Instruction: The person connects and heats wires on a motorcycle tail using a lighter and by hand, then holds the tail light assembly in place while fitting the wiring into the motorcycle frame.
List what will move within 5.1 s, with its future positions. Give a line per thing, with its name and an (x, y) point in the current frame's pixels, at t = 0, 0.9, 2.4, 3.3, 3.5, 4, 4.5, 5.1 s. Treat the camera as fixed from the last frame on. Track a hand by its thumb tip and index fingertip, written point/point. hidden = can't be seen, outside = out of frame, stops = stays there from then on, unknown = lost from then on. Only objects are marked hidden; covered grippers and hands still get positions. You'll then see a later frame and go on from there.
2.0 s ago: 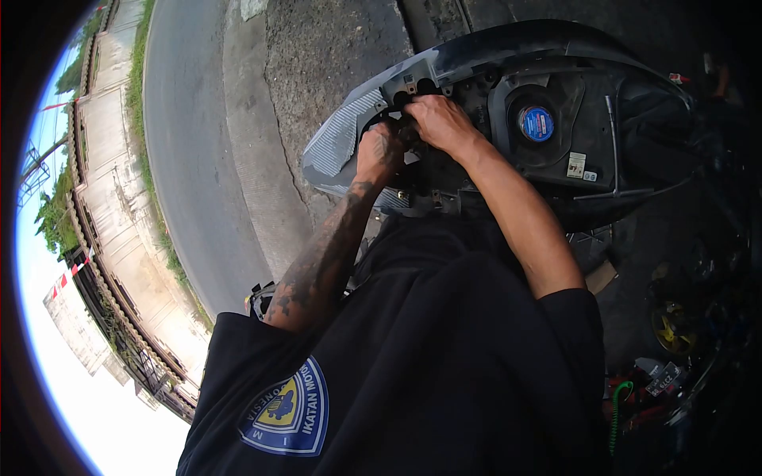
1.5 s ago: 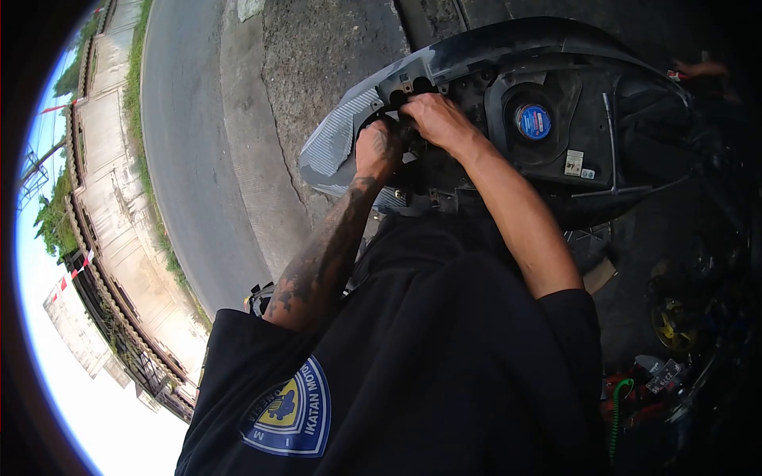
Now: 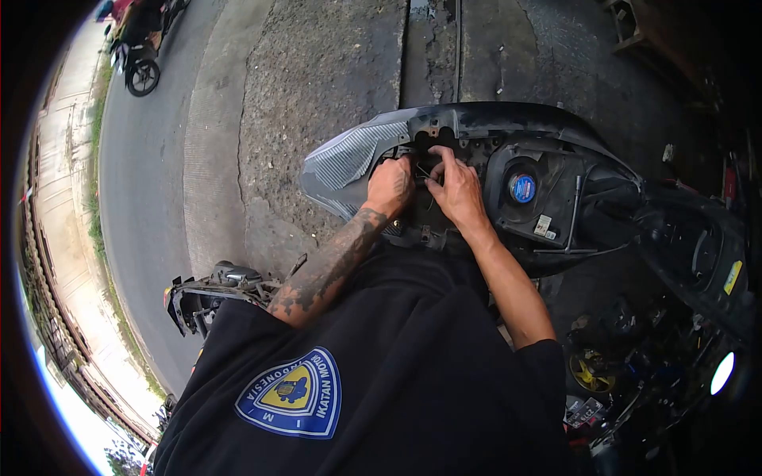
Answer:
thin green wire: (421, 175) (450, 191) (423, 221) (437, 232) (439, 233) (442, 237) (432, 238) (429, 236)
left hand: (410, 176)/(409, 164) (418, 197)/(412, 195) (421, 224)/(421, 221) (428, 233)/(430, 223) (427, 239)/(431, 230) (430, 246)/(431, 240) (424, 239)/(423, 233) (422, 234)/(422, 236)
right hand: (433, 182)/(434, 153) (455, 193)/(459, 180) (425, 230)/(431, 222) (446, 233)/(452, 224) (447, 238)/(451, 229) (448, 247)/(452, 237) (442, 246)/(444, 236) (436, 237)/(434, 237)

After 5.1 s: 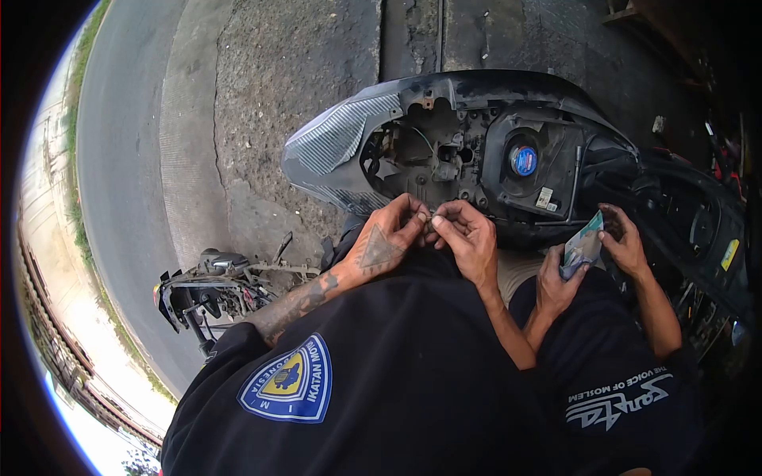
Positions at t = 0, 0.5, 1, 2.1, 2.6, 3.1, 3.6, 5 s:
thin green wire: (430, 217) (439, 213) (435, 217) (435, 227) (435, 218) (427, 233) (420, 230) (482, 196)
left hand: (422, 215)/(421, 217) (425, 208)/(428, 212) (423, 223)/(422, 212) (420, 224)/(423, 223) (416, 217)/(419, 218) (383, 243)/(386, 234) (368, 239)/(368, 236) (282, 225)/(303, 219)
right hand: (437, 217)/(435, 217) (453, 207)/(452, 197) (440, 225)/(443, 215) (433, 225)/(435, 221) (437, 221)/(435, 217) (400, 245)/(406, 240) (387, 241)/(391, 240) (370, 259)/(369, 254)

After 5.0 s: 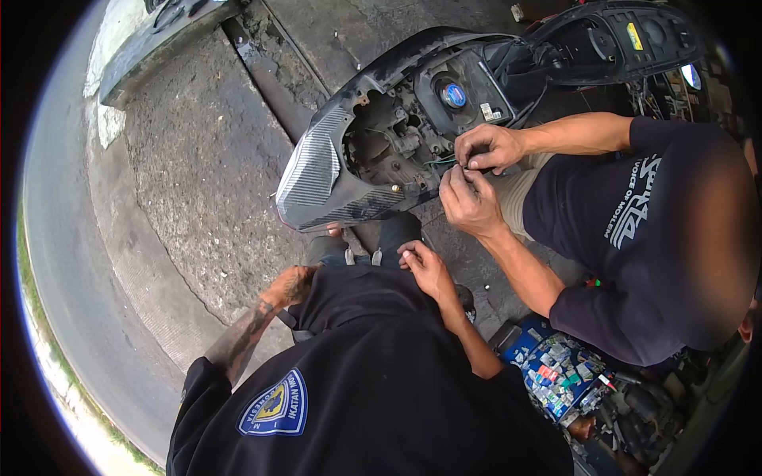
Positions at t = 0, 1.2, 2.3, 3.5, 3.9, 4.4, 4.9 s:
small yellow lighter: hidden hidden (371, 296) (255, 211) (212, 187) hidden hidden
left hand: (311, 288)/(325, 272) (316, 290)/(317, 281) (351, 301)/(347, 289) (246, 188)/(250, 208) (211, 198)/(215, 192) (207, 177)/(211, 176) (203, 107)/(210, 108)
right hand: (407, 250)/(402, 249) (415, 271)/(408, 269) (370, 288)/(361, 265) (246, 231)/(254, 211) (241, 238)/(244, 216) (257, 236)/(265, 220) (231, 107)/(244, 97)

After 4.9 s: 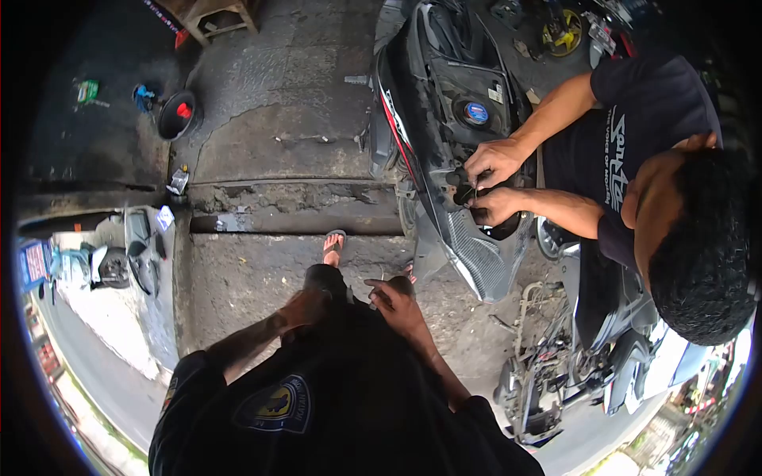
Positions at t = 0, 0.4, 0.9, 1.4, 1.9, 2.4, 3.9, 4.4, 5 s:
left hand: (322, 309)/(324, 303) (314, 306)/(320, 301) (317, 306)/(321, 305) (314, 310)/(316, 312) (315, 311)/(316, 315) (312, 304)/(311, 309) (458, 243)/(452, 252) stops
right hand: (376, 296)/(373, 280) (367, 287)/(370, 274) (364, 286)/(366, 274) (375, 291)/(374, 278) (375, 297)/(374, 285) (384, 303)/(385, 291) (512, 268)/(525, 252) stops

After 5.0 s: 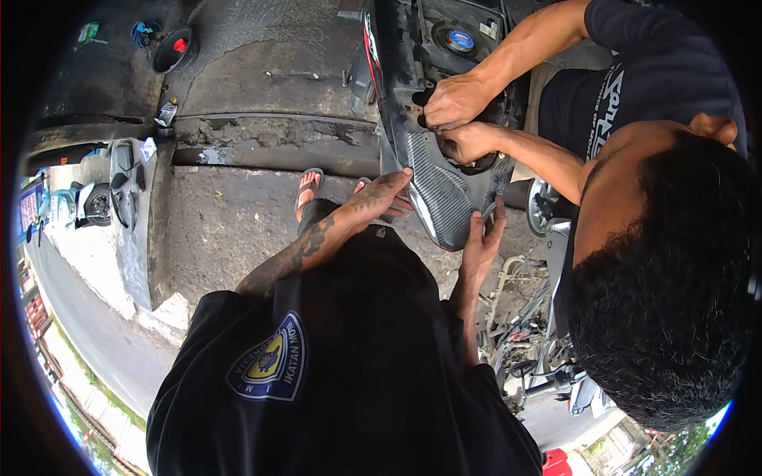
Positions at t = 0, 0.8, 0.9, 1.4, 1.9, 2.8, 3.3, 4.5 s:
left hand: (413, 166)/(411, 184) (412, 167)/(411, 183) (412, 167)/(411, 183) (412, 167)/(411, 183) (415, 166)/(412, 184) (410, 167)/(398, 173) (400, 152)/(386, 141) (399, 159)/(387, 141)

